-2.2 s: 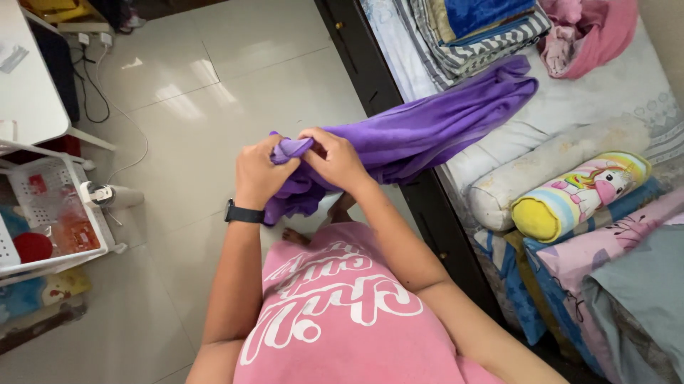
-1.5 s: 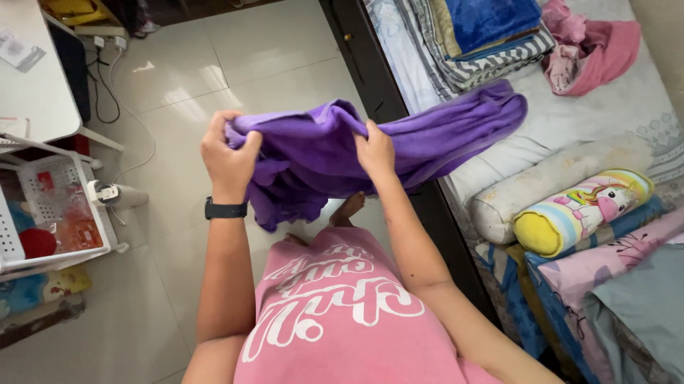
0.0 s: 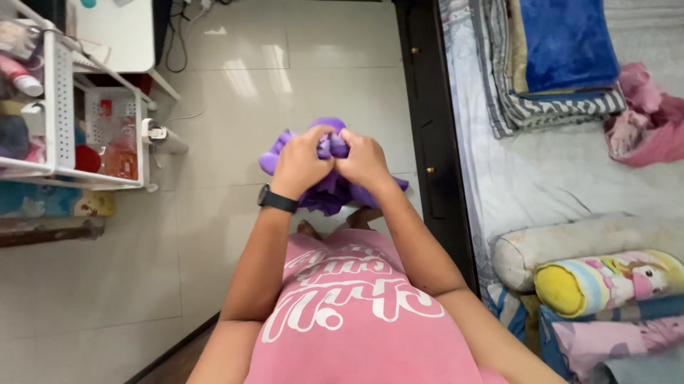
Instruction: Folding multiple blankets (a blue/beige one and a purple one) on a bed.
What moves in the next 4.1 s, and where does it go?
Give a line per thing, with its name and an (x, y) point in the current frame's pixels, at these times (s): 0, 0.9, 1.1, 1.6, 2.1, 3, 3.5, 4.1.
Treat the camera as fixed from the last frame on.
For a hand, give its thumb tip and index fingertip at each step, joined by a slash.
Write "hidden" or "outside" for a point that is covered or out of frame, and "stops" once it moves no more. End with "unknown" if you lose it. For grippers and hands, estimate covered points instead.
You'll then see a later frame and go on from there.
purple blanket: (329, 183) (313, 199) (309, 197) (298, 196) (312, 207) (302, 180) (323, 197) (311, 179)
left hand: (330, 154)/(332, 126) (288, 148)/(278, 139) (289, 153)/(283, 144) (234, 150)/(228, 145) (297, 165)/(293, 133) (219, 151)/(211, 140) (302, 157)/(295, 149) (254, 134)/(250, 132)
right hand: (330, 155)/(341, 145) (315, 172)/(314, 166) (311, 155)/(309, 145) (320, 175)/(325, 165) (304, 157)/(307, 149) (364, 126)/(362, 122) (331, 148)/(327, 144) (356, 146)/(363, 146)

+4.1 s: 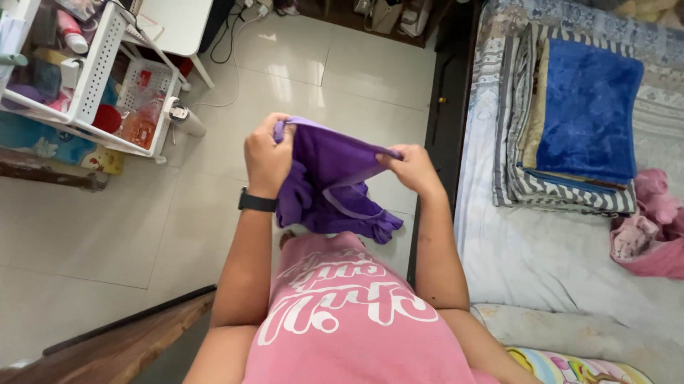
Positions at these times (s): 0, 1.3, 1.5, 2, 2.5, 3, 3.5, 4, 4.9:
purple blanket: (331, 179) (341, 189) (342, 184) (337, 172) (363, 173) (361, 189) (338, 211) (342, 205) (364, 208)
left hand: (293, 122)/(289, 119) (326, 166)/(311, 154) (303, 167)/(285, 161) (269, 151)/(268, 154) (275, 142)/(282, 149) (341, 167)/(344, 172) (341, 176)/(344, 183) (346, 177)/(345, 180) (362, 207)/(365, 200)
right hand: (380, 160)/(386, 162) (368, 135)/(372, 139) (401, 118)/(402, 125) (426, 68)/(423, 66) (492, 53)/(485, 49) (387, 134)/(387, 128) (342, 203)/(345, 171) (358, 188)/(361, 179) (395, 179)/(388, 184)

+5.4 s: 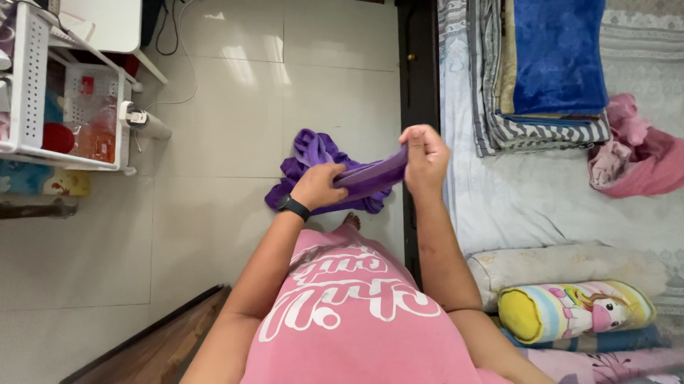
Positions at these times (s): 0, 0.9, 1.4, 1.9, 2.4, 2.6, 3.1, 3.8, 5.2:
purple blanket: (353, 181) (368, 178) (359, 181) (349, 193) (366, 172) (370, 172) (366, 172) (353, 172) (363, 166)
left hand: (344, 191)/(343, 175) (340, 204)/(342, 191) (326, 167)/(325, 156) (347, 180)/(347, 167) (337, 192)/(331, 179) (323, 195)/(317, 179) (288, 177)/(284, 164) (312, 163)/(307, 154) (317, 198)/(318, 179)
right hand: (413, 128)/(402, 142) (510, 99)/(487, 114) (443, 114)/(451, 118) (362, 168)/(364, 162) (432, 121)/(430, 116) (464, 112)/(462, 107) (475, 117)/(476, 111) (413, 136)/(426, 119) (411, 120)/(417, 116)

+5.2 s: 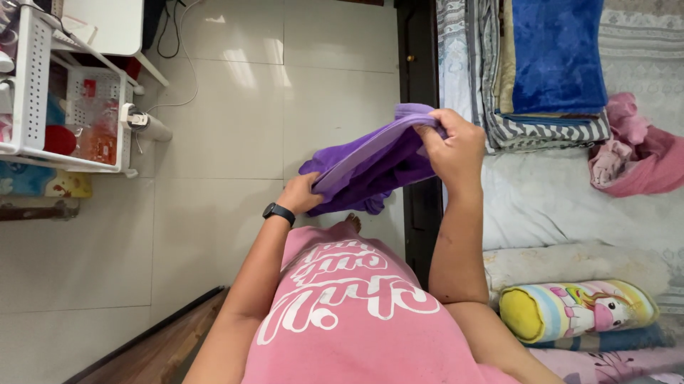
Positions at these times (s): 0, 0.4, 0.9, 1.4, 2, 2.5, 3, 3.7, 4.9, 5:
purple blanket: (369, 165) (374, 170) (382, 171) (378, 160) (376, 159) (347, 161) (364, 194) (382, 192) (398, 193) (392, 193)
left hand: (322, 197)/(323, 177) (295, 203)/(299, 188) (276, 202)/(277, 190) (226, 148)/(226, 146) (218, 135)/(216, 138) (226, 100)/(220, 96) (370, 156)/(381, 150) (377, 185)/(391, 175) (410, 171)/(409, 161) (418, 169)/(417, 159)
right hand: (418, 120)/(424, 116) (450, 111)/(457, 111) (488, 110)/(498, 116) (492, 122)/(501, 128) (497, 126)/(505, 134) (468, 152)/(475, 164) (371, 175)/(377, 145) (405, 168)/(403, 168) (415, 180)/(436, 152) (406, 182)/(425, 159)

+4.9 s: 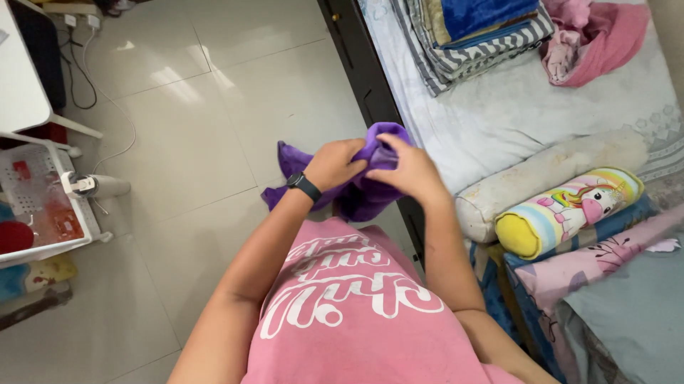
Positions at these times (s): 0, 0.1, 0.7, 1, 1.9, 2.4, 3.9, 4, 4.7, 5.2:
purple blanket: (358, 187) (352, 189) (371, 167) (376, 165) (339, 127) (310, 166) (274, 156) (274, 161) (300, 177) (321, 167)
left hand: (363, 162)/(360, 153) (369, 159)/(365, 149) (335, 161)/(352, 140) (334, 149)/(334, 146) (253, 88)/(249, 83) (314, 132)/(313, 122) (209, 134)/(206, 129) (243, 127)/(239, 121) (265, 171)/(268, 174) (273, 153)/(281, 157)
right hand: (369, 170)/(381, 136) (362, 174)/(374, 146) (409, 141)/(414, 128) (434, 138)/(440, 127) (419, 91)/(435, 83) (321, 134)/(321, 121) (320, 90)/(336, 70) (277, 144)/(283, 100) (320, 146)/(320, 136) (372, 142)/(372, 133)

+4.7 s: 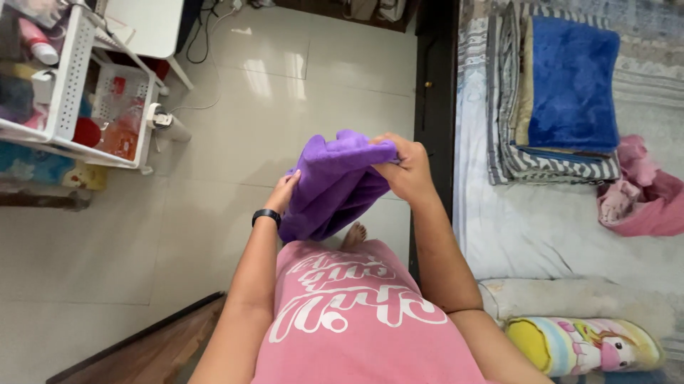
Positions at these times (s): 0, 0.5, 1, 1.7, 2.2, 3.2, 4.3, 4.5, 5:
purple blanket: (333, 183) (359, 179) (346, 96) (363, 81) (356, 88) (300, 171) (303, 132) (304, 131) (284, 148)
left hand: (299, 172)/(300, 176) (313, 156)/(318, 162) (204, 20)/(202, 8) (220, 11)/(207, 2) (213, 41)/(212, 32) (285, 113)/(283, 122) (269, 83)/(267, 96) (266, 88)/(265, 100) (177, 75)/(182, 91)
right hand: (368, 156)/(371, 147) (422, 163)/(423, 155) (512, 54)/(515, 50) (543, 9)/(545, 11) (485, 19)/(489, 11) (293, 146)/(301, 123) (285, 155)/(291, 145) (293, 148)/(302, 150) (310, 173)/(313, 168)

